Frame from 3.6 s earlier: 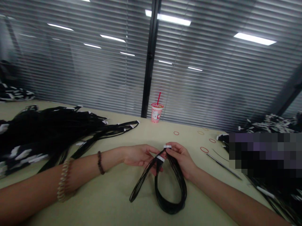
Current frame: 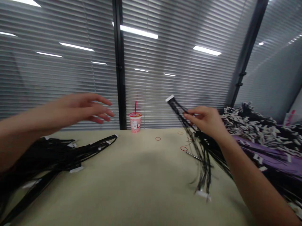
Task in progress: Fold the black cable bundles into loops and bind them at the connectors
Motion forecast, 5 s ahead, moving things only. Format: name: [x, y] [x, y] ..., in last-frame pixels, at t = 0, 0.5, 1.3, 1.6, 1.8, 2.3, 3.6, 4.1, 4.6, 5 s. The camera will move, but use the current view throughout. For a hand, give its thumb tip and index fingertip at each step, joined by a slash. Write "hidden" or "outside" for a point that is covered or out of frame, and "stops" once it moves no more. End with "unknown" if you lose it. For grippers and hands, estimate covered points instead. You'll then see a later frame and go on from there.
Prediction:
black cable bundle with white connectors and loose wire ends: [196, 143] [171, 171] [167, 179] [150, 149] [131, 133] [114, 135] [122, 141] [122, 164] [121, 152] [125, 152]
left hand: [118, 113]/[120, 108] [153, 127]/[154, 129] [155, 130]/[158, 127] [136, 113]/[139, 112] [113, 101]/[115, 102] [94, 97]/[91, 99] [108, 112]/[109, 109] [130, 112]/[129, 114] [105, 102]/[113, 98] [105, 106]/[109, 107]
right hand: [187, 115]/[186, 113] [161, 138]/[159, 138] [160, 139]/[158, 138] [162, 142]/[159, 139] [159, 146]/[157, 143] [152, 149]/[150, 154] [155, 152]/[154, 150] [145, 183]/[146, 179] [144, 172]/[146, 172] [149, 188]/[143, 187]

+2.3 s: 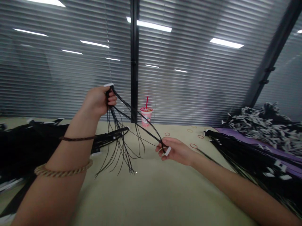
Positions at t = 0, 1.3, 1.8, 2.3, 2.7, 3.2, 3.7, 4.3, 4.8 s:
black cable bundle with white connectors and loose wire ends: [130, 126] [135, 132] [136, 153] [135, 142] [138, 142] [139, 133] [141, 133] [143, 126] [139, 136]
left hand: [113, 89]/[111, 91] [124, 104]/[125, 102] [144, 106]/[143, 107] [122, 95]/[129, 91] [121, 99]/[124, 100] [119, 86]/[126, 91] [124, 87]/[130, 93] [125, 94]/[129, 98] [131, 93]/[136, 97]
right hand: [164, 142]/[161, 147] [166, 146]/[164, 144] [155, 173]/[156, 170] [155, 162]/[156, 163] [160, 177]/[154, 175] [154, 158]/[156, 168] [152, 170]/[157, 165] [164, 145]/[172, 147] [157, 153]/[159, 161]

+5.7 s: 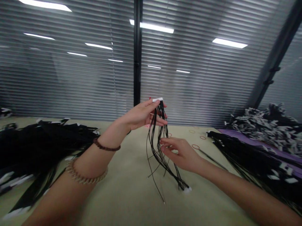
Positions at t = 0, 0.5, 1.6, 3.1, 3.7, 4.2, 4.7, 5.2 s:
black cable bundle with white connectors and loose wire ends: [160, 149] [170, 154] [152, 139] [168, 143] [169, 139] [159, 129] [151, 130] [145, 128]
left hand: [159, 102]/[166, 106] [169, 107]/[176, 112] [141, 90]/[151, 95] [165, 116]/[165, 116] [166, 116]/[166, 116] [148, 110]/[148, 105] [136, 105]/[138, 101] [132, 102]/[130, 99]
right hand: [163, 149]/[159, 146] [165, 146]/[167, 140] [164, 159]/[164, 154] [181, 126]/[176, 128] [183, 125]/[178, 126] [178, 126]/[176, 127] [175, 129]/[170, 131] [172, 136]/[168, 139]

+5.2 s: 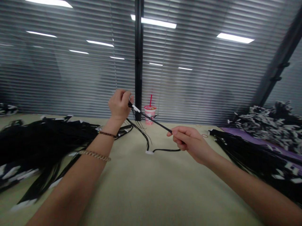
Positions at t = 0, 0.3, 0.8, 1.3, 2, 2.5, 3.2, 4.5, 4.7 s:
black cable bundle with white connectors and loose wire ends: [146, 126] [155, 131] [153, 132] [156, 135] [154, 140] [162, 153] [172, 132] [185, 124] [185, 124]
left hand: [133, 99]/[131, 96] [151, 104]/[149, 109] [141, 111]/[142, 111] [155, 104]/[154, 111] [162, 122]/[163, 123] [169, 136]/[169, 121] [153, 129]/[147, 132] [159, 105]/[159, 108] [165, 115]/[163, 116]
right hand: [174, 133]/[170, 136] [175, 136]/[174, 141] [177, 129]/[186, 137] [172, 135]/[168, 138] [172, 132]/[171, 133] [180, 122]/[182, 125] [194, 114]/[197, 119] [203, 109]/[212, 118] [207, 107]/[210, 115]

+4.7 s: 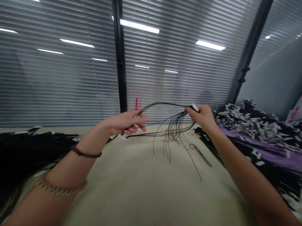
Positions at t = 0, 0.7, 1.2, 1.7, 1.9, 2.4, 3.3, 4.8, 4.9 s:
black cable bundle with white connectors and loose wire ends: [169, 126] [165, 124] [175, 122] [159, 160] [155, 163] [140, 170] [144, 171] [123, 148] [125, 154]
left hand: [148, 119]/[147, 120] [131, 102]/[132, 103] [149, 132]/[151, 136] [130, 139]/[132, 141] [145, 131]/[152, 122] [158, 143]/[162, 139] [159, 143]/[165, 139] unknown
right hand: [187, 109]/[191, 115] [181, 118]/[184, 121] [196, 110]/[198, 109] [170, 120]/[167, 120] [163, 128]/[161, 128] [158, 134]/[155, 133] [158, 134]/[159, 136] [147, 165]/[140, 155] [149, 160]/[144, 158]

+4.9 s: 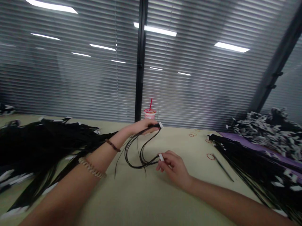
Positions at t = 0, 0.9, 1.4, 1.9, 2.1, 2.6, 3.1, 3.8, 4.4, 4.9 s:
black cable bundle with white connectors and loose wire ends: [140, 151] [156, 167] [152, 161] [154, 164] [153, 167] [150, 172] [148, 175] [155, 172] [154, 173] [154, 167]
left hand: [163, 133]/[159, 136] [166, 152]/[166, 149] [171, 171]/[169, 166] [159, 154]/[156, 153] [161, 152]/[157, 151] [162, 156]/[161, 151] [155, 152]/[155, 156] [162, 154]/[165, 148] [163, 158]/[163, 147] [163, 146]/[161, 142]
right hand: [162, 161]/[158, 158] [170, 149]/[166, 145] [168, 151]/[165, 145] [167, 150]/[164, 146] [167, 149]/[164, 147] [166, 152]/[162, 149] [162, 157]/[158, 152] [167, 148]/[163, 147] [165, 152]/[160, 150] [166, 151]/[163, 148]

